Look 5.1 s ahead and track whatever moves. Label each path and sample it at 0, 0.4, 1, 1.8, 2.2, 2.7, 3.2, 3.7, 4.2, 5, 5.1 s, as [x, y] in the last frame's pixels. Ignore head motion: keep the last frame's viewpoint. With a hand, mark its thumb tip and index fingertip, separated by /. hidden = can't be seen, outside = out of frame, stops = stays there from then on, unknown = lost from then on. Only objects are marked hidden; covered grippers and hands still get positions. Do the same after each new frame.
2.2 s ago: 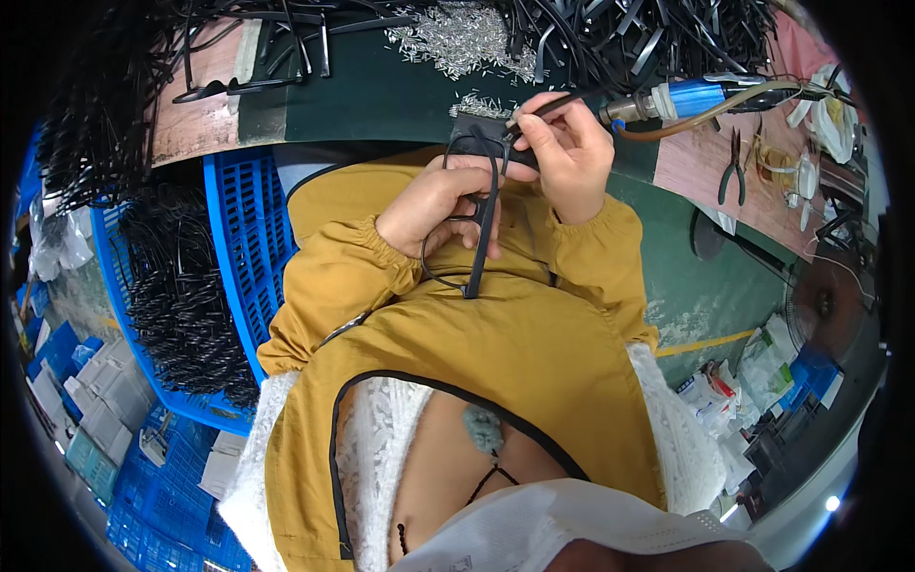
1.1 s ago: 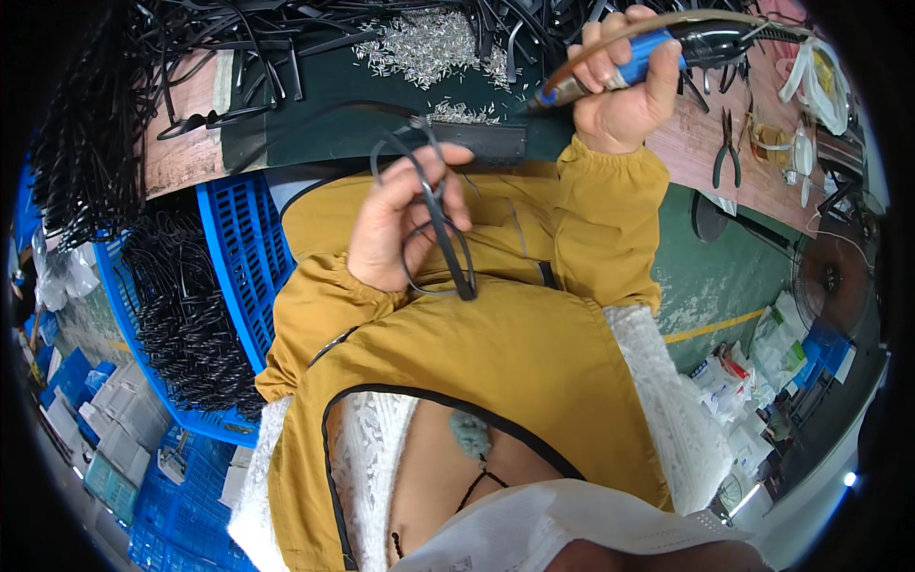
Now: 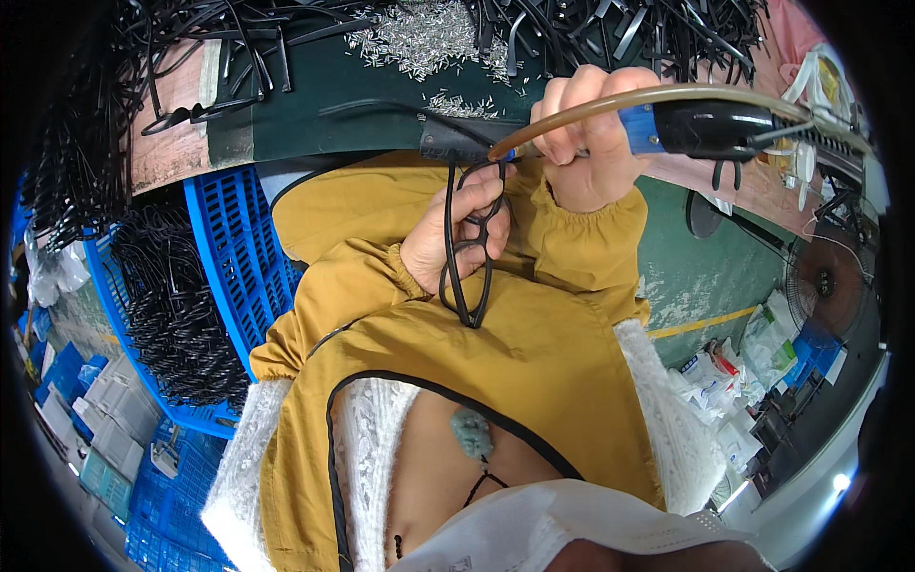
blue and black electric screwdriver: [646, 129] [661, 83] [647, 83] [626, 58] [680, 80] stops
black eyeglass frame: [479, 229] [419, 191] [444, 214] [453, 225] [143, 218] [150, 156] [169, 83] [169, 83] [169, 83] hidden hidden
black eyeglass frame: hidden hidden hidden hidden hidden hidden hidden outside [471, 113] [426, 202] [431, 205]
black temple arm: [412, 109] [320, 36] hidden hidden hidden hidden hidden hidden hidden hidden hidden
black temple arm: hidden hidden hidden hidden hidden hidden hidden [653, 202] [535, 168] [574, 111] [578, 107]
left hand: [493, 178]/[511, 176] [399, 145]/[443, 118] [467, 196]/[482, 171] [463, 200]/[485, 185] [163, 222]/[138, 213] [216, 66]/[219, 77] outside outside [447, 144]/[499, 82] [471, 222]/[428, 165] [477, 222]/[436, 165]
right hand: [588, 106]/[613, 93] [643, 47]/[645, 55] [627, 35]/[619, 27] [600, 19]/[591, 26] [679, 51]/[676, 45] [663, 6]/outside [702, 67]/[709, 66] [579, 171]/[589, 163] [491, 163]/[473, 152] [507, 116]/[507, 107] [507, 113]/[507, 105]

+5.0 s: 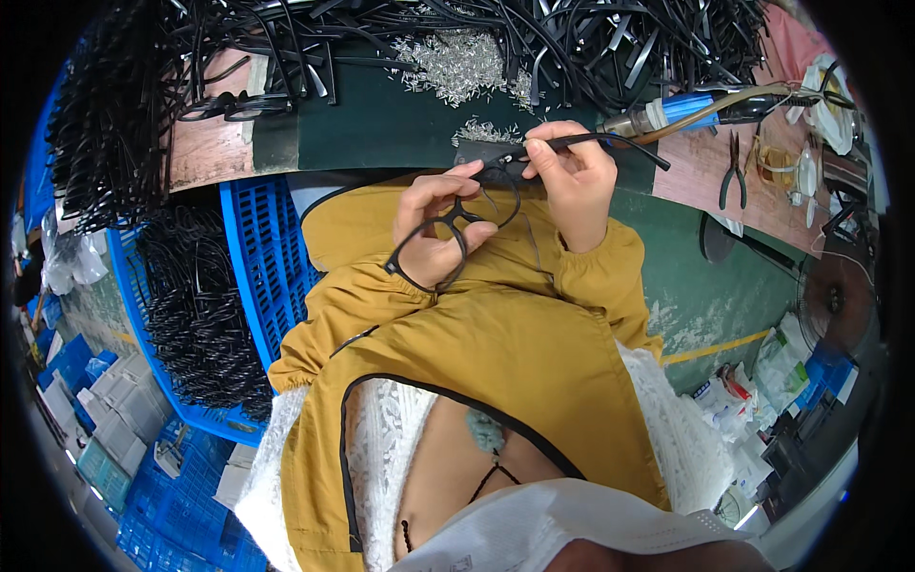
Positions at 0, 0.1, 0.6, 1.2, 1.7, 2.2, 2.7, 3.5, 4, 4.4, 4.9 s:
blue and black electric screwdriver: [689, 110] [689, 110] [689, 110] [689, 110] [689, 110] [689, 110] [682, 103] [645, 142] [630, 121] [635, 89] [620, 114]
black eyeglass frame: [456, 217] [460, 220] [452, 208] [380, 175] [478, 233] [484, 235] [488, 206] [496, 245] [497, 245] [445, 175] [463, 242]
black temple arm: [589, 137] [593, 134] [582, 142] [484, 267] [489, 326] [536, 343] [488, 363] [382, 292] [389, 286] [575, 221] [566, 231]
black temple arm: hidden hidden hidden [463, 83] [555, 135] [549, 130] [495, 121] [436, 129] [443, 116] [478, 260] [512, 350]
left hand: [496, 237]/[459, 183] [502, 238]/[466, 184] [492, 221]/[453, 174] [344, 134]/[418, 130] [487, 201]/[519, 192] [495, 199]/[527, 195] [501, 152]/[510, 130] [504, 193]/[525, 187] [505, 192]/[522, 195] [470, 172]/[459, 132] [480, 219]/[495, 204]
right hand: [529, 141]/[530, 133] [530, 139]/[530, 131] [518, 155]/[511, 137] [487, 125]/[484, 94] [514, 150]/[518, 140] [513, 151]/[514, 143] [710, 105]/[689, 61] [692, 155]/[645, 91] [682, 124]/[626, 90] [692, 61]/[656, 43] [667, 99]/[594, 50]

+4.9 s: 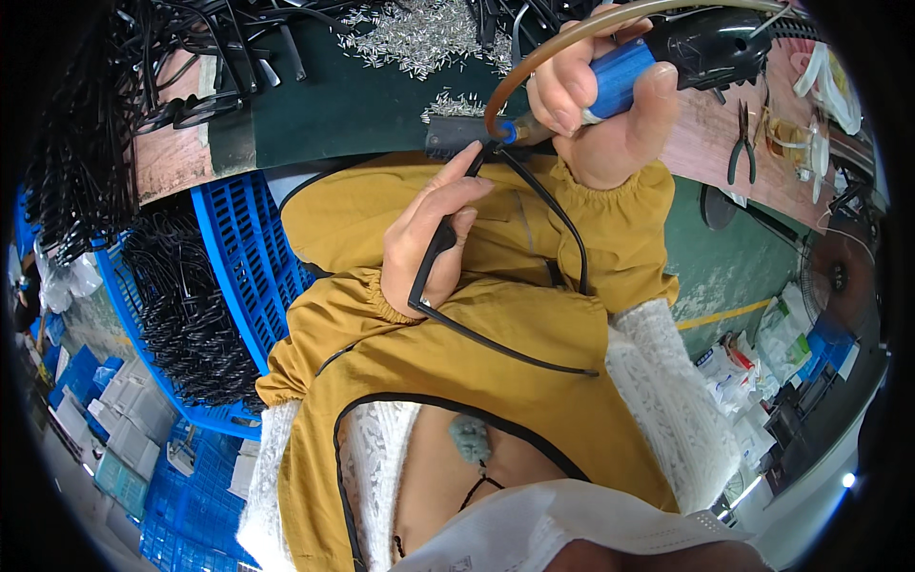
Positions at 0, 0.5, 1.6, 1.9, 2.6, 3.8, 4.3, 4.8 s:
blue and black electric screwdriver: [622, 79] [599, 61] [703, 73] stops
black eyeglass frame: hidden hidden hidden hidden [424, 187] [281, 187] [393, 175] [458, 215]
black temple arm: hidden hidden hidden hidden [594, 118] [383, 243] [404, 287] [432, 281]
black temple arm: hidden hidden hidden hidden hidden hidden outside [534, 89]
right hand: [679, 62]/[587, 3] [662, 44]/[587, 15] outside [759, 112]/[758, 111] [531, 124]/[544, 117] [320, 75]/[337, 18] [481, 8]/outside [488, 118]/[492, 107]

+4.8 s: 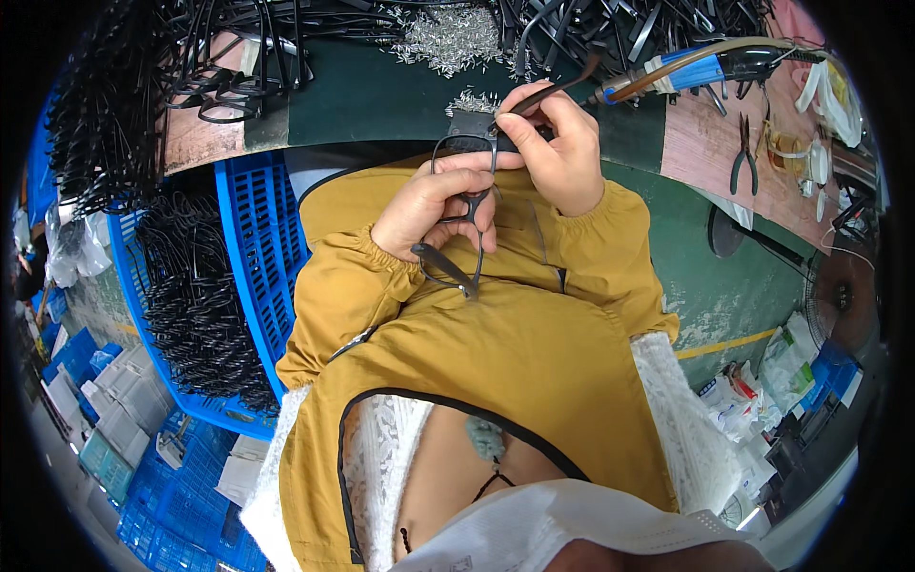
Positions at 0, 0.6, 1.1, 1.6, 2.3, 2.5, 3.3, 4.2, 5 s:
blue and black electric screwdriver: [693, 69] [693, 69] [648, 59] [660, 116] [660, 76] [655, 66] [607, 62] [695, 74] [695, 74]
black eyeglass frame: [472, 204] [449, 189] [462, 187] [494, 223] [455, 201] [441, 144] [463, 212] [182, 65] hidden
black temple arm: [443, 266] [476, 330] [418, 315] [383, 245] [389, 253] [551, 210] [568, 205] hidden hidden
black temple arm: [546, 92] [449, 63] [382, 56] [437, 92] [378, 100] [466, 257] [515, 327] hidden hidden
left hand: [481, 173]/[520, 164] [469, 142]/[500, 122] [459, 142]/[495, 137] [505, 164]/[526, 161] [454, 143]/[490, 139] [468, 157]/[461, 107] [487, 185]/[494, 178] [194, 79]/[209, 51] unknown
right hand: [504, 116]/[508, 106] [711, 144]/[711, 124] [693, 33]/outside [692, 131]/[648, 73] [703, 77]/[653, 37] [697, 65]/[651, 34] [641, 19]/[599, 13] [666, 5]/outside [692, 23]/[687, 12]

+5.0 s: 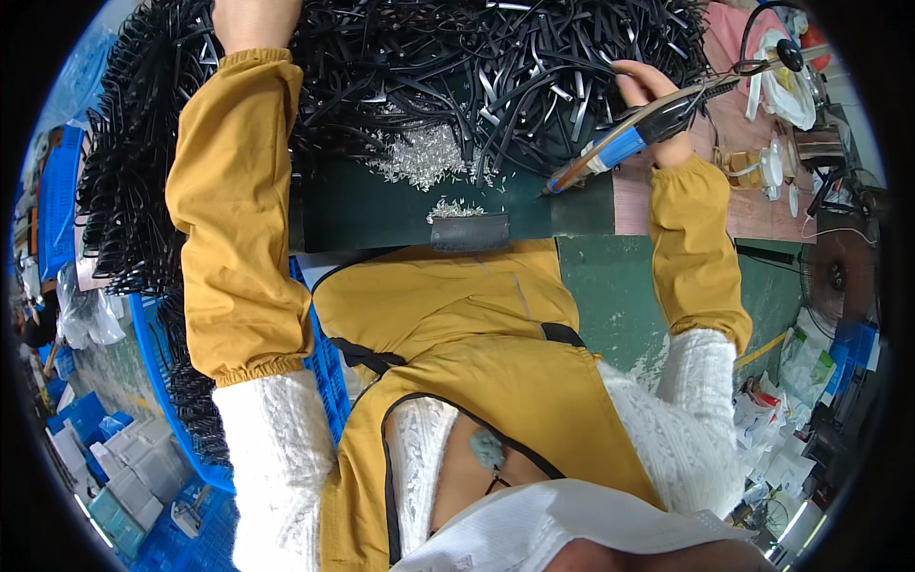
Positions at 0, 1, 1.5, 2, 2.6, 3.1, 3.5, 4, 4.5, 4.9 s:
black eyeglass frame: hidden hidden [455, 260] [400, 242] [437, 186] [424, 218] [409, 243] [438, 282] stops
black temple arm: hidden [631, 215] [540, 219] [538, 246] [563, 233] [553, 229] [545, 226] [535, 223] [522, 223] [565, 227]
black temple arm: hidden hidden hidden hidden hidden hidden [541, 225] [540, 190] [534, 186] [451, 295]
left hand: outside [503, 109]/[498, 106] [443, 235]/[460, 232] [375, 209]/[401, 201] [457, 201]/[446, 183] [470, 219]/[458, 230] [392, 216]/[397, 208] [473, 287]/[428, 255] [472, 283]/[424, 251] [429, 247]/[469, 252]
right hand: [624, 85]/[619, 76] [662, 172]/[647, 171] [499, 215]/[482, 211] [492, 244]/[494, 239] [521, 232]/[506, 228] [486, 211]/[484, 168] [497, 221]/[490, 219] [486, 203]/[481, 202] [476, 210]/[470, 199] [563, 214]/[530, 207]

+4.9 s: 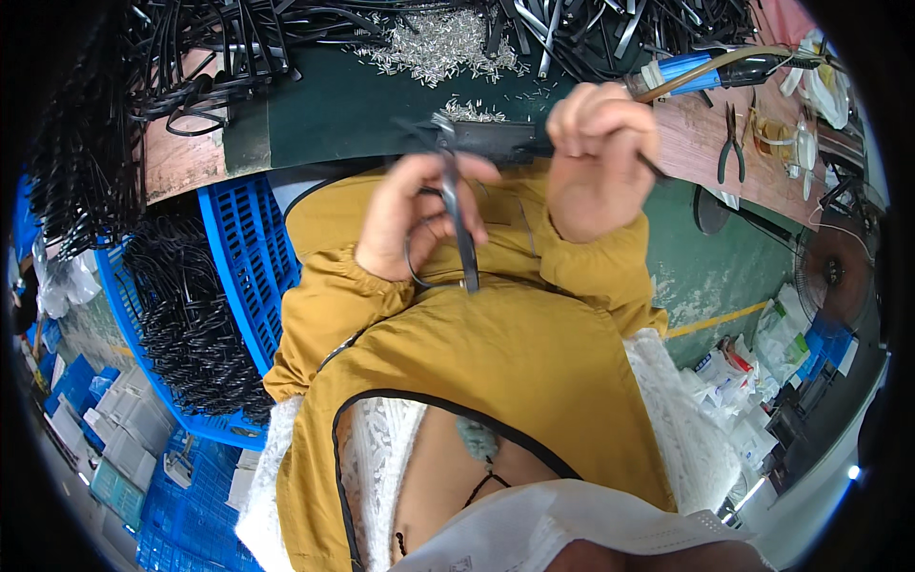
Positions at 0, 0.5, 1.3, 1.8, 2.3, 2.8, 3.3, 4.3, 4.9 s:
blue and black electric screwdriver: [689, 73] [689, 73] [689, 73] [668, 62] [640, 85] [610, 109] [651, 60] [626, 73] [644, 83]
black eyeglass frame: [440, 207] [469, 228] [471, 233] [487, 235] [487, 233] [485, 235] [439, 187] [468, 231] [459, 229]
black temple arm: [636, 154] [562, 112] [492, 114] [412, 112] [411, 117] [405, 125] [347, 65] [525, 328] [522, 327]
black temple arm: [459, 222] [475, 231] [482, 243] [468, 246] [466, 247] [461, 245] [457, 194] [562, 207] [560, 208]
left hand: [434, 158]/[484, 169] [472, 201]/[511, 177] [483, 200]/[507, 183] [493, 185]/[507, 171] [492, 182]/[506, 171] [492, 182]/[509, 176] [419, 170]/[476, 137] [470, 216]/[499, 187] [467, 209]/[488, 188]
right hand: [637, 137]/[589, 120] [500, 133]/[503, 121] [495, 147]/[491, 126] [704, 35]/[673, 3] [683, 82]/[638, 42] [623, 119]/[587, 83] [694, 38]/[651, 14] [646, 46]/outside [681, 72]/[624, 45]

